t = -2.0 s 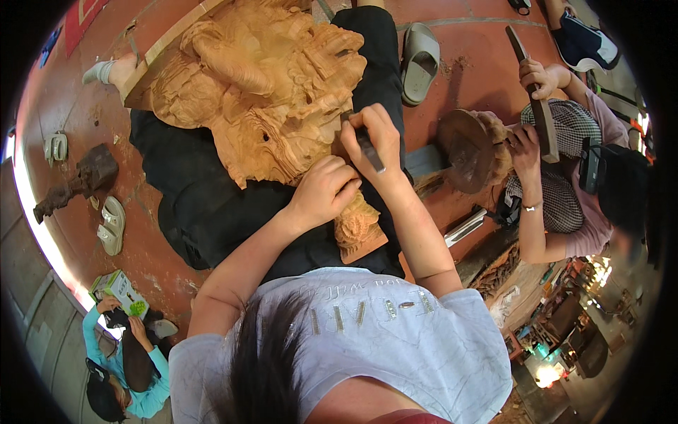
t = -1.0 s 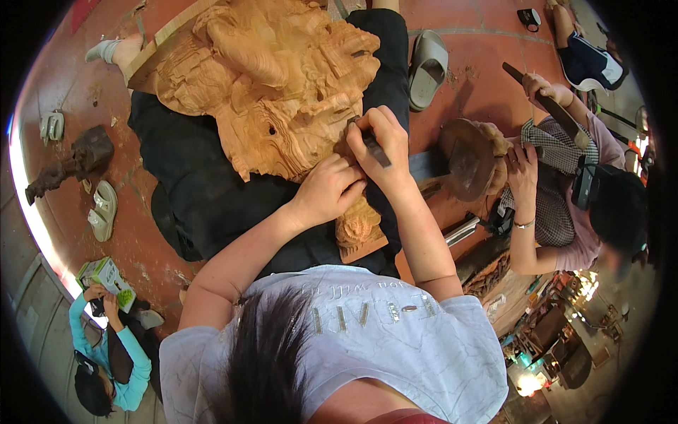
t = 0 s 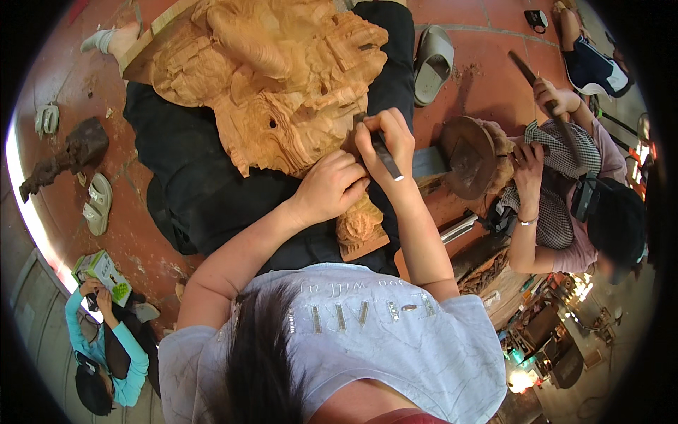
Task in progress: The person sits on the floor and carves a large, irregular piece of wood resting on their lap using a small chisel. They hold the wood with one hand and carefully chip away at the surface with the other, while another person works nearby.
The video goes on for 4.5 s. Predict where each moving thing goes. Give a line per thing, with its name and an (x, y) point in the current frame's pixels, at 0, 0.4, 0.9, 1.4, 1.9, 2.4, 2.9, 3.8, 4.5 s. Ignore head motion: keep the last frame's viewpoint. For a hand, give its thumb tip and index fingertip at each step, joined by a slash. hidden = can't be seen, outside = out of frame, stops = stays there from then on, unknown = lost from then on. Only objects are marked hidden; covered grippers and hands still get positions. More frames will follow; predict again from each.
flat metal chisel: (383, 155) (392, 151) (405, 124) (391, 128) (389, 143) (393, 122) (388, 139) (376, 140) (389, 175)
large light-brown carved wooden statue: (278, 85) (282, 88) (281, 87) (285, 86) (285, 83) (290, 79) (291, 79) (276, 86) (279, 88)
left hand: (363, 185)/(362, 178) (362, 185)/(360, 181) (362, 184)/(358, 180) (359, 183)/(357, 180) (355, 182)/(356, 179) (353, 180)/(356, 177) (354, 181)/(356, 178) (358, 184)/(359, 178) (361, 165)/(366, 162)
right hand: (363, 123)/(374, 126) (370, 124)/(378, 128) (376, 108)/(381, 117) (378, 110)/(377, 116) (378, 123)/(378, 131) (383, 110)/(383, 119) (371, 115)/(373, 121) (359, 121)/(368, 125) (364, 180)/(376, 194)

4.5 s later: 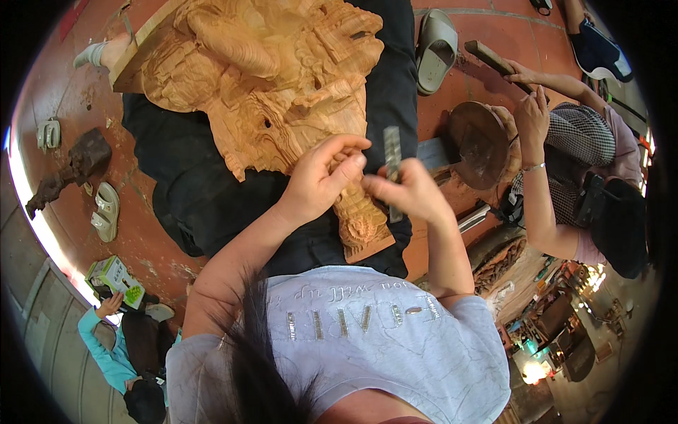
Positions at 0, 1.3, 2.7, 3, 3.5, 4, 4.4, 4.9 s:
flat metal chisel: (393, 170) (408, 133) (409, 133) (408, 133) (401, 130) (407, 135) (399, 134) (410, 131)
right hand: (367, 176)/(381, 189) (378, 110)/(371, 113) (373, 112)/(365, 111) (370, 112)/(363, 113) (371, 112)/(365, 109) (371, 112)/(363, 114) (368, 113)/(362, 113) (373, 111)/(367, 108)

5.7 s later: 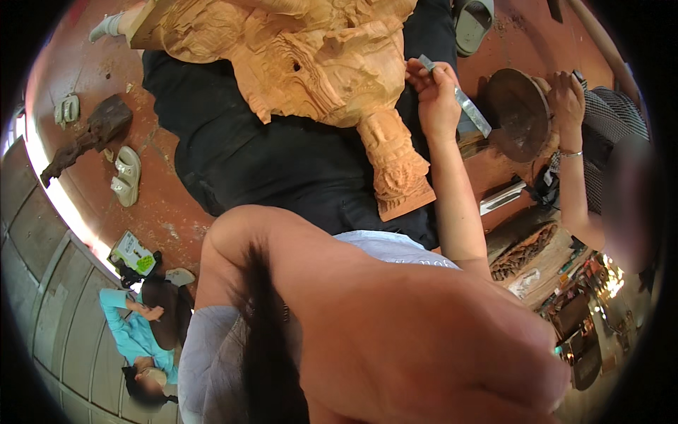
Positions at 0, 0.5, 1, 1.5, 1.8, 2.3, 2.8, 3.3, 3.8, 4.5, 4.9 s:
flat metal chisel: (459, 96) (450, 94) (460, 91) (440, 75) (431, 81) (439, 87) (431, 87) (439, 86) (437, 81) (441, 94) (437, 96)
left hand: outside (493, 389)/(505, 398) (407, 174)/(414, 172) (370, 114)/(374, 108) stops
right hand: (436, 69)/(422, 70) (429, 65)/(415, 62) (437, 64)/(433, 62) (410, 55)/(416, 55) (409, 69)/(414, 71) (406, 61)/(412, 64) (404, 58)/(411, 59) (404, 62)/(411, 64) (407, 54)/(413, 56) (409, 61)/(412, 65) (412, 70)/(412, 72)

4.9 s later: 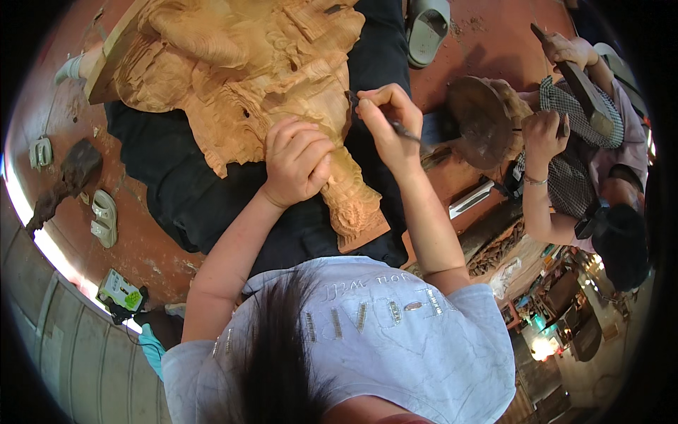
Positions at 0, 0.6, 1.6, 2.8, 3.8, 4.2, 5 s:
flat metal chisel: (391, 123) (383, 120) (372, 132) (400, 108) (395, 102) (406, 100) (397, 102)
large light-brown carved wooden statue: (246, 79) (247, 80) (242, 81) (236, 83) (242, 83) (245, 82) (251, 65)
right hand: (364, 98)/(364, 100) (355, 91)/(362, 92) (346, 100)/(356, 100) (366, 91)/(370, 87) (358, 88)/(352, 88) (364, 85)/(353, 86) (368, 86)/(353, 87)

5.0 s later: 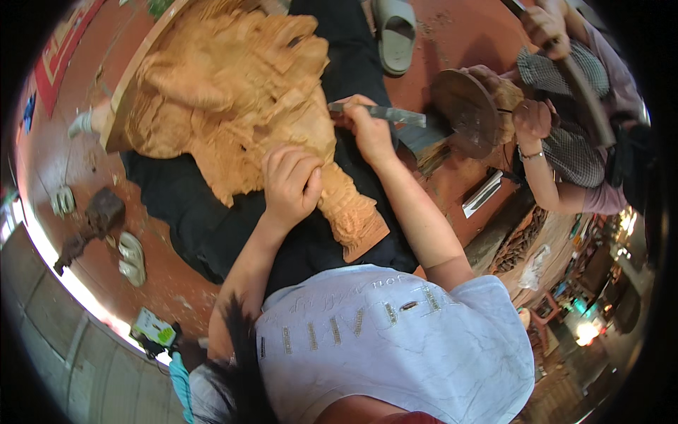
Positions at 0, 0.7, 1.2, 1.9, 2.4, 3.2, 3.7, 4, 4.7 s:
flat metal chisel: (378, 112) (363, 109) (360, 107) stops
large light-brown carved wooden statue: (235, 106) (247, 87) (242, 82) (246, 82) (244, 81) stops
left hand: (317, 168)/(318, 161) (325, 140)/(327, 119) (324, 136)/(325, 115) (324, 133)/(324, 116) (321, 134)/(318, 111) (319, 134)/(318, 114) (318, 135)/(320, 113) (318, 135)/(319, 114) (313, 133)/(313, 118)
right hand: (347, 103)/(335, 108) (340, 95)/(329, 109) (337, 97)/(327, 111) (336, 96)/(327, 111) (333, 100)/(325, 116) (335, 101)/(323, 113) (331, 103)/(326, 114) (333, 101)/(321, 112) (328, 104)/(322, 113)

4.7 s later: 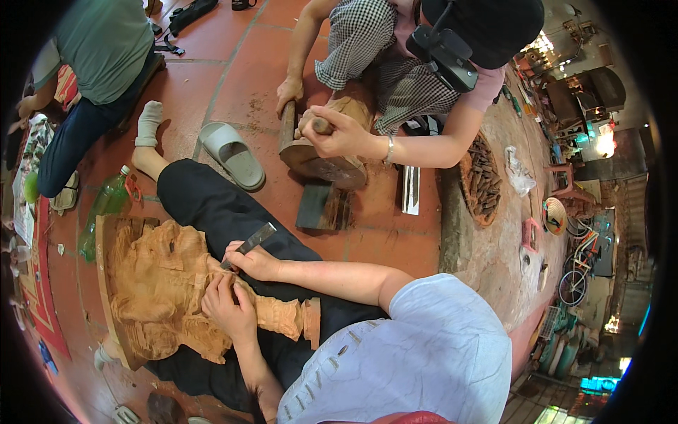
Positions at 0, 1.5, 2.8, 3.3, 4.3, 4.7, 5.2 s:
flat metal chisel: (250, 244) (255, 253) (332, 231) (289, 209) (271, 198) (294, 221) (272, 214)
large light-brown carved wooden statue: (172, 290) (179, 310) (176, 289) (176, 288) (176, 288) (175, 288) (181, 301)
left hand: (234, 285)/(228, 275) (243, 294)/(240, 288) (257, 273)/(255, 259) (243, 245)/(217, 219) (244, 256)/(232, 239) (249, 255)/(236, 238) (274, 281)/(260, 263)
right hand: (229, 258)/(233, 264) (230, 262)/(238, 258) (312, 226)/(313, 231) (285, 217)/(282, 192) (261, 209)/(257, 198) (284, 224)/(276, 219) (266, 201)/(250, 209)

